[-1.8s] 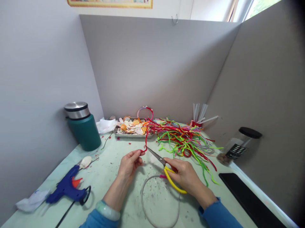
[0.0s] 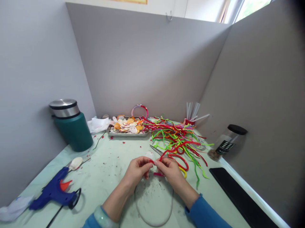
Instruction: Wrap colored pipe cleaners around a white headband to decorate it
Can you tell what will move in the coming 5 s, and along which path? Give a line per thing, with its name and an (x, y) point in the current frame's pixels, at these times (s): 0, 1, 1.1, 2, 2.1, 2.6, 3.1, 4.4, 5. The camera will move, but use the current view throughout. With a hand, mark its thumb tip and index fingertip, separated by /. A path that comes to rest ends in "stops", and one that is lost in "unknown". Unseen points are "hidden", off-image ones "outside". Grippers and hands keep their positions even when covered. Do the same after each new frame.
red pipe cleaner: (170, 152) (173, 155) (176, 155) (162, 147) (166, 146) (167, 147) (169, 150) (169, 158) (152, 152)
left hand: (154, 163)/(153, 164) (150, 164)/(153, 159) (150, 162)/(154, 157) (157, 167)/(157, 171) (157, 168)/(157, 171) (155, 171)/(156, 174) (158, 170)/(156, 174) (151, 174)/(151, 177) (132, 156)/(135, 146)
right hand: (155, 161)/(160, 169) (156, 161)/(161, 169) (156, 161)/(162, 169) (160, 157)/(160, 162) (161, 157)/(160, 161) (158, 157)/(163, 166) (167, 152)/(165, 157) (187, 144)/(186, 150) (171, 149)/(169, 154)

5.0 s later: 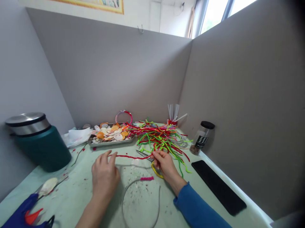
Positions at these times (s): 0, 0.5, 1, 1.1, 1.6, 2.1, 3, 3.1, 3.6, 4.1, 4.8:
red pipe cleaner: (136, 158) (111, 182) (110, 185) (110, 186) (109, 185) (109, 185) (100, 180) (98, 181) (113, 182) stops
scissors with yellow and red handles: (152, 161) (152, 161) (152, 161) (152, 161) (152, 161) (152, 161) (153, 162) (152, 162) (151, 154) (143, 169) (145, 168)
left hand: (116, 165)/(119, 155) (137, 170)/(139, 169) (140, 171)/(141, 174) (140, 170)/(140, 174) (139, 170)/(140, 172) (139, 169)/(139, 174) (124, 159)/(125, 161) (123, 159)/(124, 160) (120, 159)/(120, 161) (119, 161)/(119, 160) (122, 160)/(122, 160)
right hand: (154, 151)/(153, 157) (139, 166)/(140, 168) (142, 161)/(145, 165) (142, 162)/(145, 165) (142, 161)/(145, 165) (144, 161)/(145, 164) (157, 164)/(158, 161) (158, 165)/(158, 161) (154, 157)/(152, 154) (144, 176)/(143, 161) (149, 171)/(143, 161)

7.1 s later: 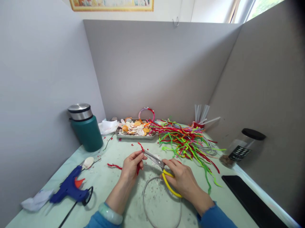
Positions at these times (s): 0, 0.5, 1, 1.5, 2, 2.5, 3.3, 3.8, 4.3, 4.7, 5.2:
red pipe cleaner: (138, 170) (137, 170) (137, 170) (137, 170) (135, 171) (137, 172) (139, 175) (135, 175) (118, 176) (117, 176) (116, 180)
scissors with yellow and red handles: (165, 168) (164, 171) (164, 171) (164, 169) (162, 171) (162, 171) (160, 173) (160, 173) (161, 173) stops
left hand: (145, 154)/(143, 152) (144, 153)/(144, 152) (144, 153)/(144, 152) (144, 153)/(143, 152) (138, 149)/(138, 152) (138, 151)/(137, 153) (137, 151)/(136, 156) (138, 150)/(136, 155) (139, 150)/(137, 156) stops
right hand: (164, 174)/(163, 162) (163, 174)/(161, 163) (163, 175)/(161, 164) (164, 173)/(162, 161) (162, 176)/(161, 164) (160, 176)/(159, 164) (158, 177)/(157, 166) (157, 178)/(158, 173) (158, 177)/(162, 176) (159, 176)/(160, 169) (160, 176)/(160, 170)

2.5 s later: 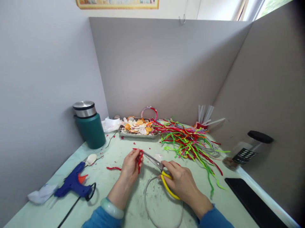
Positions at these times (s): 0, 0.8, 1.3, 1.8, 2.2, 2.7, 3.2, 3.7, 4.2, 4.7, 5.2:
red pipe cleaner: (139, 170) (141, 174) (137, 174) (121, 173) (120, 174) (118, 177) (118, 177) (118, 178) (118, 180) (120, 178) (135, 173)
scissors with yellow and red handles: (164, 170) (162, 172) (163, 173) (163, 172) (164, 171) (165, 171) (166, 170) (191, 160) (194, 156) (193, 156) (198, 163)
left hand: (141, 150)/(140, 152) (140, 150)/(139, 154) (141, 149)/(138, 154) (142, 149)/(139, 155) (142, 149)/(141, 155) (143, 149)/(141, 155) (142, 149)/(141, 155) (146, 151)/(143, 157) (137, 153)/(137, 159) (137, 151)/(137, 160) (160, 169)/(162, 168)
right hand: (162, 175)/(162, 164) (160, 176)/(159, 166) (159, 177)/(160, 173) (160, 176)/(163, 176) (161, 175)/(162, 169) (162, 175)/(162, 169) (162, 175)/(165, 171) (192, 161)/(194, 159) (192, 160)/(190, 160) (190, 161)/(189, 163) (169, 167)/(165, 162)

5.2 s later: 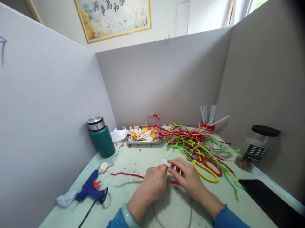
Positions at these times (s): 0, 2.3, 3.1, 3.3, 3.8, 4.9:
red pipe cleaner: (141, 177) (143, 168) (168, 166) (170, 164) (177, 160) (174, 161)
left hand: (164, 172)/(167, 171) (165, 171)/(166, 170) (161, 170)/(163, 169) (160, 169)/(163, 166) (158, 166)/(160, 166) (161, 165)/(162, 172)
right hand: (172, 169)/(168, 165) (176, 169)/(177, 171) (185, 157)/(183, 166) (185, 156)/(185, 166) (197, 152)/(194, 157) (182, 158)/(181, 166)

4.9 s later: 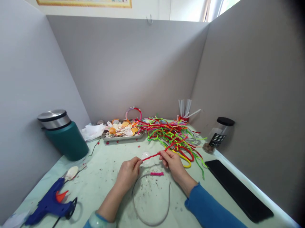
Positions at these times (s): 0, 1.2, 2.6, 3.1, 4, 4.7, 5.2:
red pipe cleaner: (154, 155) (171, 152) (182, 146) (174, 146) (159, 142) (159, 142) (154, 144)
white headband with pink wrapping: (151, 198) (151, 198) (145, 193) stops
left hand: (141, 160)/(143, 168) (143, 163)/(146, 164) (147, 170)/(148, 172) (147, 172)/(149, 174) (145, 175)/(147, 173) (146, 170)/(147, 173) (148, 170)/(148, 174)
right hand: (162, 151)/(161, 159) (155, 156)/(155, 162) (155, 158)/(155, 162) (153, 161)/(154, 164) (148, 164)/(150, 167) (148, 163)/(150, 167) (148, 161)/(152, 164)

